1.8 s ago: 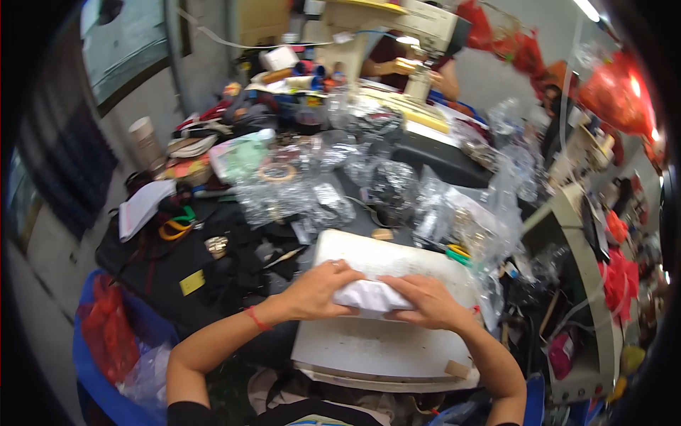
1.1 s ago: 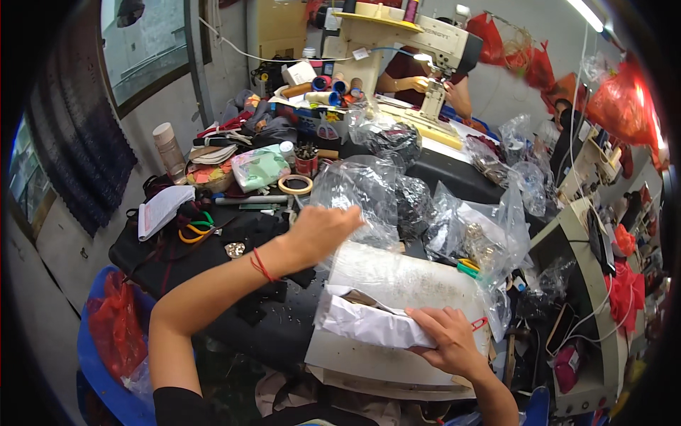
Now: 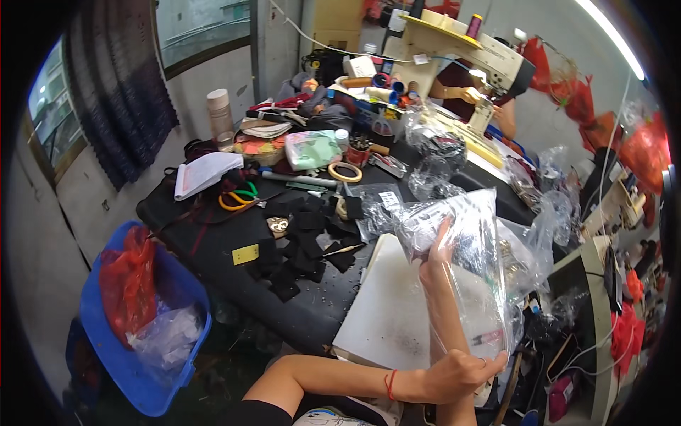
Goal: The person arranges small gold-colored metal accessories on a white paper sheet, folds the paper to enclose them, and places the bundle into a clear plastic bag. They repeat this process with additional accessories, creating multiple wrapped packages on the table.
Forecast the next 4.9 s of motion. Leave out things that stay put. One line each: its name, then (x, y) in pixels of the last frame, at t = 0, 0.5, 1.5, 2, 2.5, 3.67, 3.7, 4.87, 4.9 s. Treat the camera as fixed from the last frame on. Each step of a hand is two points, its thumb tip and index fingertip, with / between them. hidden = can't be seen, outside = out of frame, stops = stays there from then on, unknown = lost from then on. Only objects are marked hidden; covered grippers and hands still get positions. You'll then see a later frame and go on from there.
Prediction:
white wrapping paper sheet: (434, 222) (439, 250) (447, 262) (462, 275) (462, 275) (470, 271) (466, 269) (439, 268) (439, 268)
clear plastic bag: (463, 266) (458, 298) (441, 318) (467, 330) (464, 321) (442, 323) (440, 321) (470, 305) (469, 305)
gold emblem on tan backing: (278, 226) (274, 227) (346, 246) (441, 421) (459, 362) (445, 319) (444, 316) hidden hidden
left hand: (476, 374)/(502, 353) (278, 225)/(258, 214) (348, 256)/(350, 245) (413, 425)/(444, 410) (439, 380)/(466, 357) (404, 293)/(440, 276) (405, 293)/(439, 276) (428, 258)/(417, 250) (427, 258)/(416, 250)
right hand: (442, 216)/(440, 215) (447, 251)/(437, 245) (440, 269)/(444, 266) (425, 423)/(452, 407) (458, 355)/(453, 347) (440, 313)/(445, 304) (441, 312)/(443, 304) (442, 259)/(433, 262) (441, 258)/(433, 263)

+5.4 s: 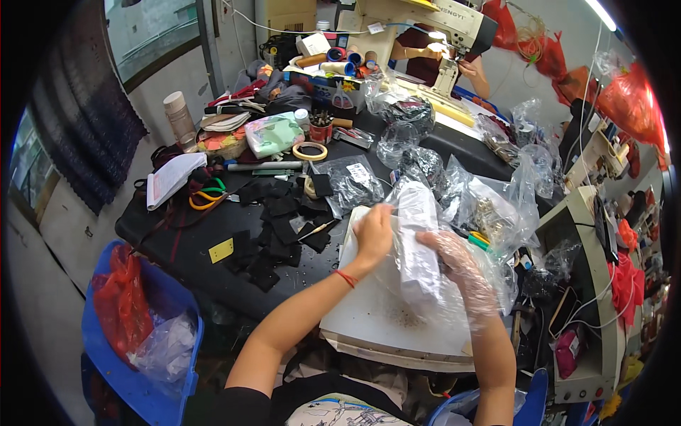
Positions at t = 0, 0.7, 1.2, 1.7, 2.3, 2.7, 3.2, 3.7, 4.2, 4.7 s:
white wrapping paper sheet: (418, 243) (441, 268) (436, 262) (430, 258) (406, 275) (404, 283) (401, 277) (403, 280) stops
clear plastic bag: (442, 261) (294, 150) (287, 157) stops
gold emblem on tan backing: hidden hidden (462, 263) (460, 261) (428, 240) (422, 236) (421, 237) (419, 238) (406, 236) (402, 228)
left hand: (383, 206)/(386, 209) (323, 210)/(312, 168) (389, 275)/(390, 252) (387, 260)/(376, 234) (371, 341)/(369, 295) (356, 297)/(405, 282) (343, 299)/(377, 289) (347, 293)/(368, 290) (344, 293)/(371, 291) (339, 295)/(367, 289)
right hand: (420, 244)/(419, 242) (440, 270)/(438, 274) (434, 296)/(437, 289) (457, 286)/(471, 282) (397, 285)/(414, 258) (429, 251)/(439, 258) (409, 262)/(427, 261) (410, 248)/(431, 254) (407, 234)/(430, 244) (397, 232)/(413, 239)

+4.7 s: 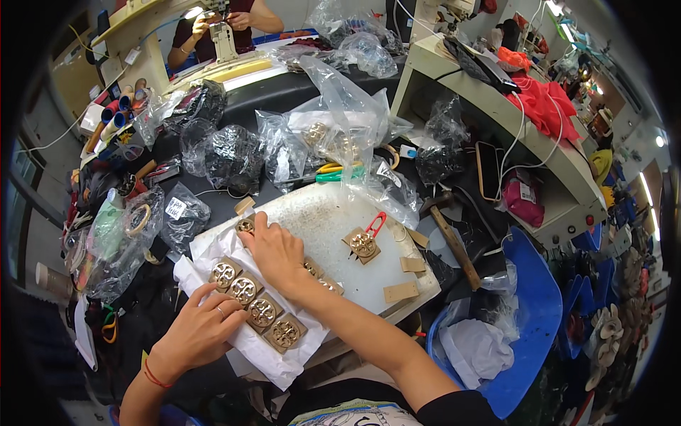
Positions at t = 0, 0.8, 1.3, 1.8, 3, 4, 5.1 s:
white wrapping paper sheet: (253, 301) (274, 271) (263, 253) (258, 258) (253, 266) (253, 276) (251, 278)
gold emblem on tan backing: (247, 225) (230, 196) (221, 178) (221, 177) (219, 152) (205, 204) (205, 204)
left hand: (230, 337)/(244, 318) (266, 350)/(264, 302) (269, 338)/(270, 311) (284, 355)/(274, 319) (287, 373)/(286, 352) (283, 390)/(284, 385) (283, 389)/(285, 386)
right hand: (241, 234)/(263, 227) (230, 206)/(244, 188) (221, 186)/(232, 167) (221, 185)/(229, 166) (220, 156)/(222, 137) (253, 376)/(228, 358) (251, 276)/(240, 249)

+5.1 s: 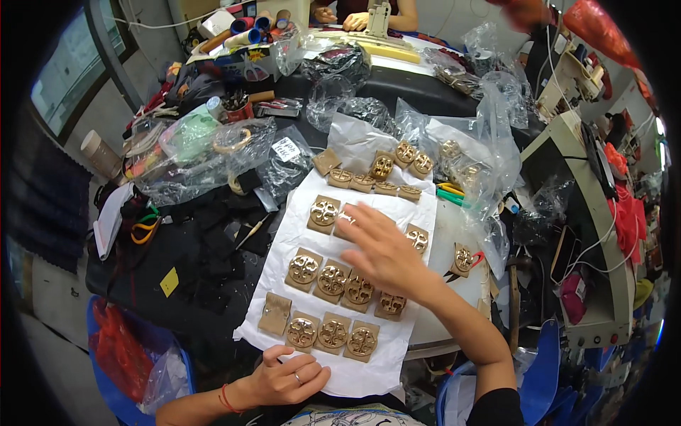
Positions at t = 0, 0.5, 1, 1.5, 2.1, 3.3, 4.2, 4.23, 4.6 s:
white wrapping paper sheet: (343, 256) (340, 255) (344, 255) (342, 252) (357, 247) (360, 238) (362, 215) (362, 216) (362, 225)
left hand: (317, 374)/(323, 373) (319, 376)/(324, 374) (317, 375)/(325, 372) (316, 374)/(326, 372) (332, 333)/(346, 311) (307, 296)/(316, 252) (329, 210)/(319, 206) (328, 209)/(318, 204) (320, 178)/(315, 162)
right hand: (348, 255)/(348, 224) (372, 208)/(373, 194) (318, 198)/(332, 189) (361, 156)/(374, 145) (353, 376)/(355, 348) (371, 311)/(383, 283) (401, 215)/(413, 206) (402, 215)/(413, 203) (381, 201)/(384, 181)

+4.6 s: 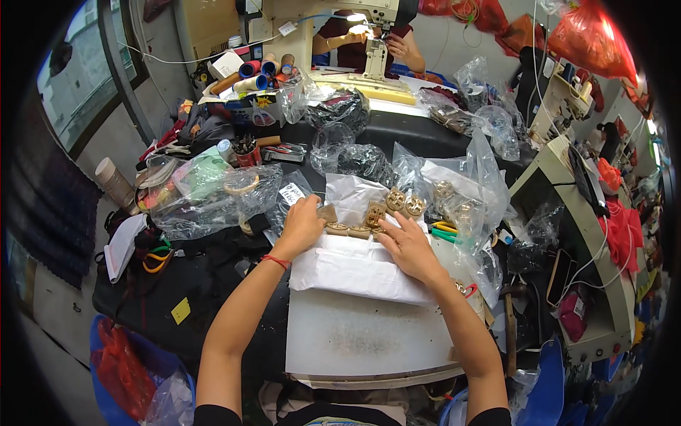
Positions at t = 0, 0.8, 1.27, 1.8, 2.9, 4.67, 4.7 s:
white wrapping paper sheet: (360, 261) (360, 261) (360, 261) (360, 261) (363, 263) (357, 310) (361, 310)
gold emblem on tan backing: (327, 213) (341, 230) (343, 232) (347, 243) (341, 276) hidden hidden
left hand: (322, 220)/(317, 205) (350, 245)/(345, 227) (349, 244)/(348, 225) (352, 257)/(357, 233) (316, 324)/(340, 295) (333, 375)/(331, 329) (333, 374)/(331, 330)
right hand: (378, 241)/(380, 222) (380, 253)/(372, 242) (387, 249)/(383, 240) (366, 245)/(356, 223) (407, 332)/(399, 306) (376, 374)/(391, 328) (376, 374)/(390, 329)

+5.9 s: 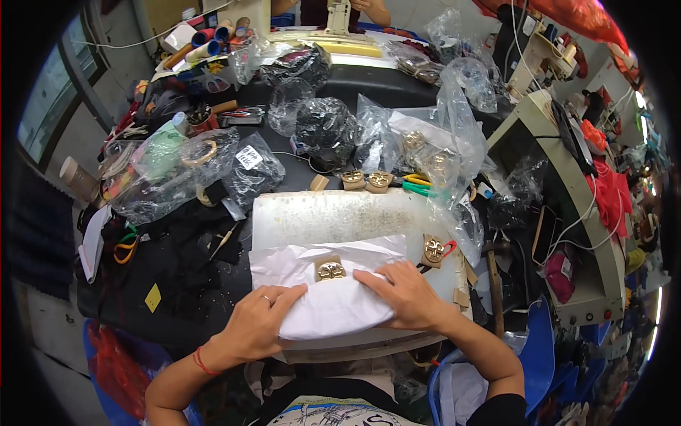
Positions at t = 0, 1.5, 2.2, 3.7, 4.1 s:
white wrapping paper sheet: (330, 290) (338, 255) (330, 253) (330, 280) (331, 276)
gold emblem on tan backing: (433, 250) (433, 250) (433, 250) (393, 233) (343, 219)
left hand: (291, 336)/(303, 284) (297, 297)/(327, 243) (311, 307)/(320, 250) (307, 355)/(322, 335) (303, 362)/(320, 333)
right hand: (375, 326)/(357, 270) (339, 210)/(352, 206) (367, 288)/(368, 239) (382, 243)/(387, 219) (361, 183)/(371, 173)

